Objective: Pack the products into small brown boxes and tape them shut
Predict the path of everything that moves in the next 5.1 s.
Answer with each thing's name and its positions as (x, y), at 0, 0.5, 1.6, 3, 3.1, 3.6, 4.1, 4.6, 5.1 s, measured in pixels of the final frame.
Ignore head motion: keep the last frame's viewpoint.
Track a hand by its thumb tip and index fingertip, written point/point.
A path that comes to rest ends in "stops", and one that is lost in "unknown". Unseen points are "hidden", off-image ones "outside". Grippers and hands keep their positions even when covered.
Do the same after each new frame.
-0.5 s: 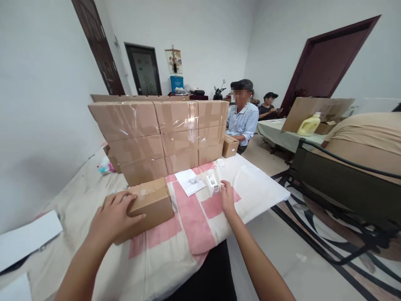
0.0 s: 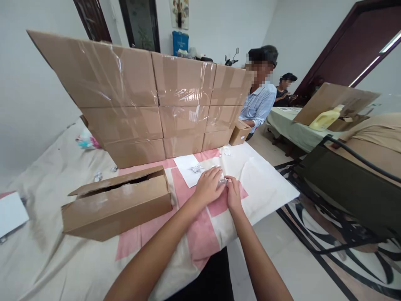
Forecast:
left hand: (223, 186)/(224, 174) (223, 186)/(222, 167) (220, 184)/(219, 165) stops
right hand: (230, 180)/(224, 179) (225, 170)/(222, 178) (223, 177)/(226, 188) (225, 179)/(225, 193) (225, 179)/(225, 193) (224, 179)/(224, 194) (224, 180)/(223, 192) (222, 180)/(225, 193) (221, 181)/(226, 194)

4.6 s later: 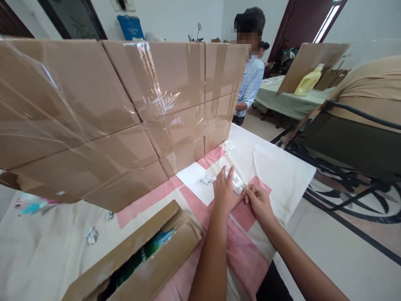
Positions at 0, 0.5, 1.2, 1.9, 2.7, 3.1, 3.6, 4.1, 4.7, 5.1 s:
long brown cardboard box: (141, 259) (141, 259) (141, 259) (141, 259) (141, 259) (141, 259) (141, 259) (153, 246) (164, 234) (174, 210)
strip of clear tape: hidden hidden hidden (244, 193) (235, 187) (247, 193) (246, 198) (212, 243) (173, 207) (177, 203)
left hand: (243, 188)/(232, 167) (241, 186)/(232, 167) (244, 189)/(235, 168) (227, 185)/(228, 175) (221, 182)/(221, 179) (252, 197)/(248, 195) (254, 202)/(252, 204) (210, 240)/(217, 225) (172, 208)/(174, 194) (165, 198)/(125, 174)
right hand: (245, 187)/(252, 199) (244, 187)/(254, 200) (247, 189)/(256, 201) (254, 191)/(255, 198) (252, 195)/(246, 198) (250, 199)/(242, 200) (245, 202)/(242, 204) unknown

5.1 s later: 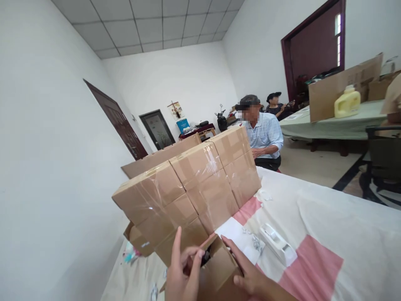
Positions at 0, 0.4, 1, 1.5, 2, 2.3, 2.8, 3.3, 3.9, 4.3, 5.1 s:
long brown cardboard box: (212, 272) (210, 270) (206, 286) (202, 282) (202, 284) (202, 284) (201, 281) (201, 290) (208, 277) (205, 271) (200, 274)
strip of clear tape: (206, 254) (213, 262) (211, 259) (211, 258) (215, 254) (217, 254) (215, 248) (224, 258) hidden hidden hidden
left hand: (196, 247)/(176, 229) (201, 245)/(189, 231) (206, 246)/(199, 235) (205, 248)/(199, 231) (214, 253)/(211, 230) (216, 255)/(215, 232) (211, 247)/(208, 228) (217, 254)/(215, 234) (218, 250)/(212, 229) (217, 253)/(210, 232) (218, 254)/(220, 259)
right hand: (239, 286)/(221, 237) (238, 283)/(221, 237) (231, 279)/(219, 252) (227, 272)/(217, 255) (228, 269)/(223, 247) (229, 268)/(224, 246) (228, 267)/(223, 245) (229, 268)/(222, 244) (232, 274)/(224, 245) (232, 276)/(221, 242) (231, 273)/(220, 241)

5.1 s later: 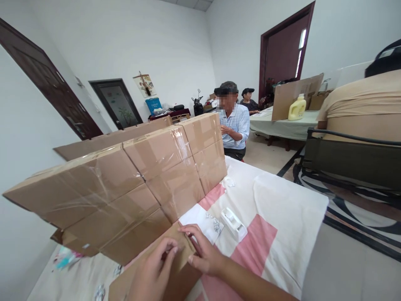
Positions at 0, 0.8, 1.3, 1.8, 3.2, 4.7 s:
long brown cardboard box: (157, 269) (153, 279) (153, 277) (155, 275) (154, 280) (151, 290)
left hand: (177, 248)/(179, 252) (170, 242)/(175, 244) (174, 245)/(178, 246) (177, 246)/(180, 244) (167, 232)/(175, 227) (248, 255)/(251, 264)
right hand: (189, 264)/(182, 233) (186, 260)/(180, 232) (186, 259)/(180, 232) (187, 259)/(181, 232) (206, 212)/(201, 207) (226, 191)/(224, 191)

